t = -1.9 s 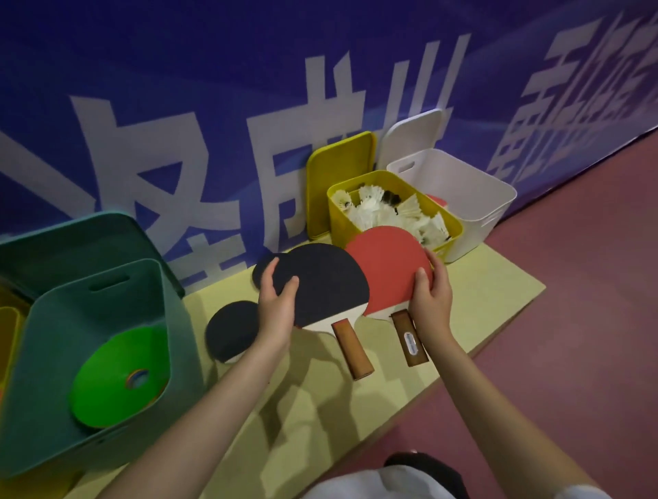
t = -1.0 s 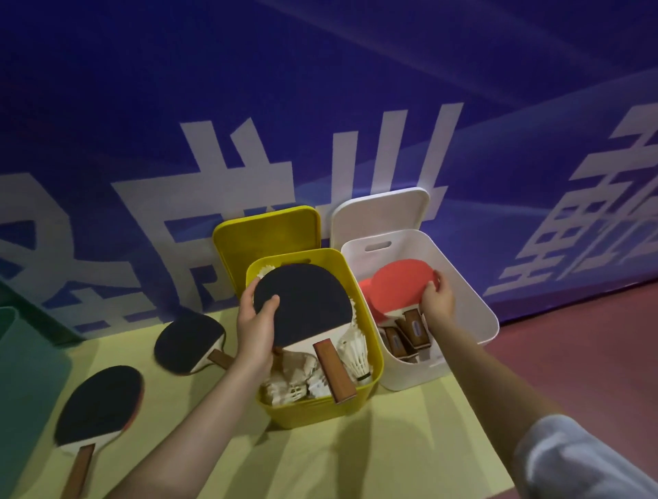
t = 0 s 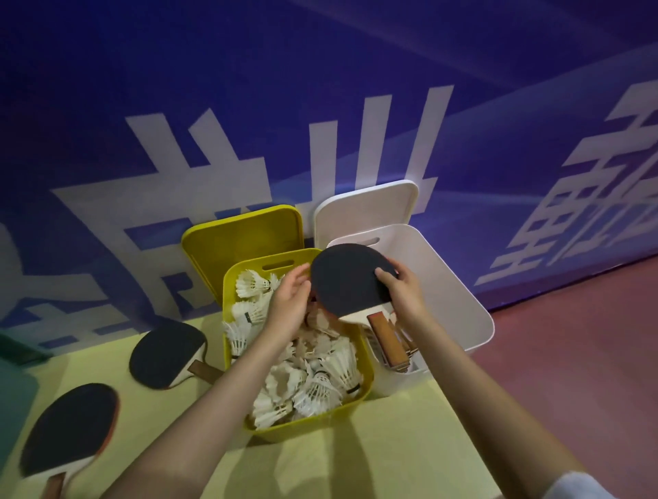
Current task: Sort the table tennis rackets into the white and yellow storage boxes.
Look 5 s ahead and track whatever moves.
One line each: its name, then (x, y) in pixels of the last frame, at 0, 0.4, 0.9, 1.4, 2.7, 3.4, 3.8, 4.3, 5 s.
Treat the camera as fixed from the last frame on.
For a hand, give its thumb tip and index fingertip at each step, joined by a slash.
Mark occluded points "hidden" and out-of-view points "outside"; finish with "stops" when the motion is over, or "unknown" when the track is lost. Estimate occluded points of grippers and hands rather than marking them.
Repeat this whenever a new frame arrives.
black table tennis racket: (357, 288) (393, 297) (372, 297) (357, 299) (357, 299) (357, 299) (357, 299) hidden hidden
black table tennis racket: (69, 436) (69, 436) (69, 436) (69, 436) (70, 433) (55, 441) outside (185, 353) (313, 314)
black table tennis racket: (172, 357) (172, 357) (172, 357) (172, 357) (176, 358) (157, 389) (126, 353) (331, 279) (368, 294)
left hand: (305, 279)/(307, 262) (212, 307)/(224, 295) (242, 309)/(239, 301) (205, 313)/(210, 307) (80, 433)/(34, 418) (39, 424)/(22, 404) outside (153, 331)/(139, 310) (262, 308)/(241, 295)
right hand: (378, 268)/(379, 258) (411, 292)/(418, 289) (381, 280)/(388, 274) (361, 267)/(365, 257) (152, 368)/(187, 325) (145, 374)/(169, 350) (116, 346)/(131, 309) (357, 279)/(369, 258) (385, 281)/(392, 277)

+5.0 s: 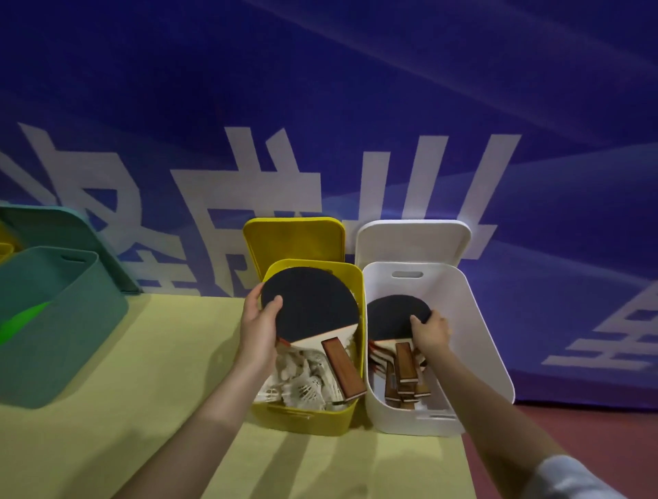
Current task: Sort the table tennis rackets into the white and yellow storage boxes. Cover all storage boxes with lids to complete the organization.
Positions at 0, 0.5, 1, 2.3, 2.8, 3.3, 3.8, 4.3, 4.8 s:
black table tennis racket: (314, 313) (421, 290) (396, 319) (408, 316) hidden hidden hidden hidden hidden
white box lid: (412, 243) (412, 243) (412, 243) (442, 223) (438, 324) (431, 332) (429, 333) (428, 334) (424, 337)
left hand: (278, 296)/(268, 281) (378, 273)/(374, 256) (357, 313)/(356, 298) (382, 186)/(392, 192) (387, 340)/(394, 320) (389, 398)/(382, 361) (373, 396)/(367, 363) (380, 339)/(365, 312) (373, 323)/(368, 295)
right hand: (414, 316)/(425, 316) (432, 286)/(437, 277) (414, 314)/(427, 309) (499, 185)/(497, 183) (515, 348)/(511, 338) (483, 380)/(500, 367) (478, 378)/(496, 368) (479, 367)/(497, 361) (471, 360)/(490, 355)

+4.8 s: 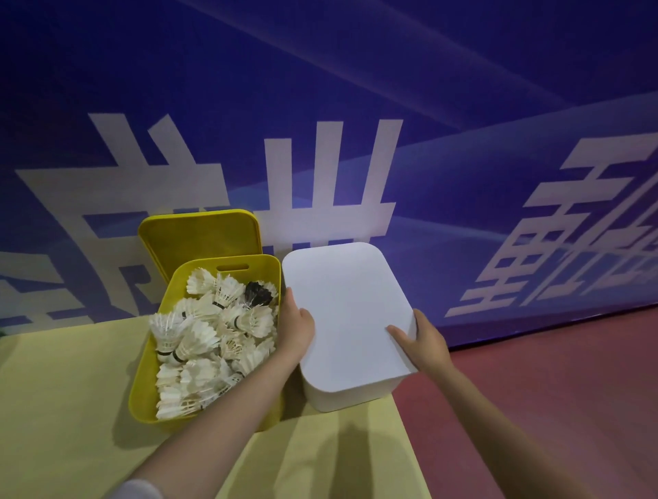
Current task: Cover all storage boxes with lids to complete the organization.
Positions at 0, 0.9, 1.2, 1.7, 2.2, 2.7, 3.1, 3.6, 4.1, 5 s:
left hand: (299, 310)/(290, 285) (288, 258)/(290, 251) (290, 256)/(292, 253) (293, 265)/(296, 258) (289, 268)/(287, 257) (290, 266)/(286, 253) (317, 274)/(305, 259) (324, 303)/(318, 288) (316, 284)/(302, 271) (158, 318)/(152, 301)
right hand: (389, 324)/(404, 316) (372, 248)/(366, 244) (367, 245)/(364, 242) (397, 289)/(393, 291) (395, 284)/(392, 293) (394, 287)/(384, 290) (404, 307)/(399, 304) (419, 339)/(412, 332) (362, 270)/(374, 253) (239, 233)/(248, 210)

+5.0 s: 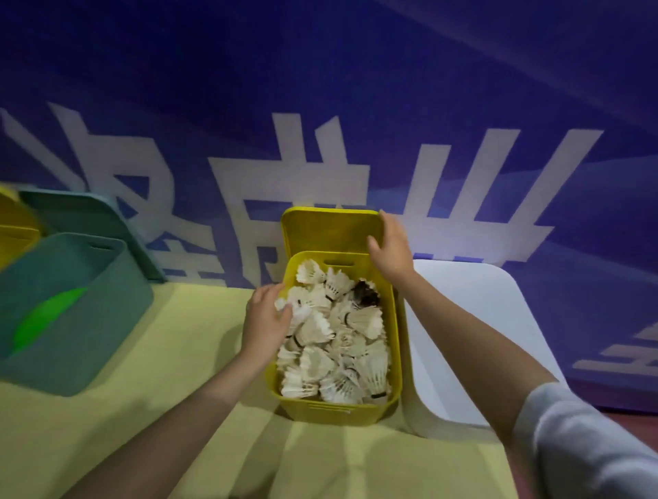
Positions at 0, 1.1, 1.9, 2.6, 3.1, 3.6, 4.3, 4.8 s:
yellow box lid: (331, 233) (317, 228) (336, 328) (335, 336) (340, 342) (337, 348) (333, 340) (334, 339)
left hand: (289, 303)/(285, 285) (250, 261)/(263, 259) (280, 332)/(278, 306) (290, 291)/(286, 269) (293, 262)/(294, 250) (294, 274)/(292, 255) (272, 315)/(273, 303) (276, 324)/(272, 301)
right hand: (369, 236)/(380, 213) (358, 196)/(354, 189) (379, 384)/(381, 357) (365, 309)/(386, 286) (381, 267)/(385, 261) (376, 278)/(383, 272) (392, 325)/(393, 307) (386, 344)/(394, 321)

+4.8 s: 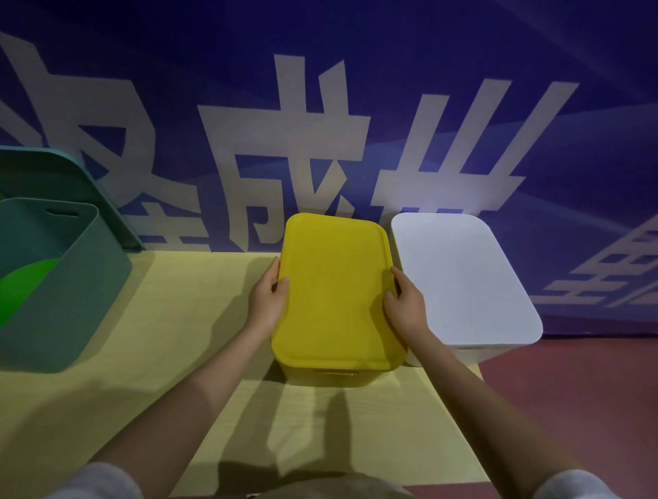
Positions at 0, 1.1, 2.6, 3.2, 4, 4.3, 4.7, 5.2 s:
yellow box lid: (337, 289) (335, 287) (337, 302) (336, 281) (352, 259) stops
teal box lid: (51, 180) (51, 180) (51, 180) (51, 180) (51, 180) (51, 180) (51, 180) (17, 174)
left hand: (286, 277)/(278, 257) (283, 276)/(283, 256) (294, 223)/(291, 213) (283, 299)/(277, 283) (201, 266)/(209, 251) (109, 235)/(120, 226) outside outside
right hand: (389, 288)/(394, 267) (392, 288)/(386, 271) (369, 234)/(377, 220) (333, 359)/(327, 330) (262, 277)/(260, 274) (174, 253)/(167, 254) (64, 213)/(62, 208) (27, 171)/(46, 148)

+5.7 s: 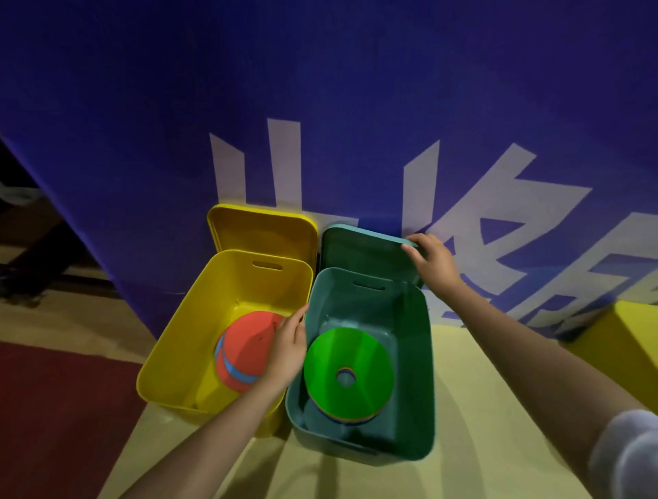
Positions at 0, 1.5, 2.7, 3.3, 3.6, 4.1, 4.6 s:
teal box lid: (370, 254) (365, 359) (366, 361) (363, 379) (366, 368) (370, 354) (372, 337)
left hand: (302, 323)/(308, 305) (302, 381)/(309, 348) (328, 331)/(326, 309) (327, 282)/(335, 273) (331, 273)/(337, 267) (331, 340)/(325, 313) (328, 359)/(325, 337)
right hand: (402, 245)/(404, 241) (408, 441)/(412, 411) (417, 360)/(426, 335) (420, 299)/(414, 285) (422, 287)/(416, 279) (433, 370)/(442, 347) (439, 376)/(445, 356)

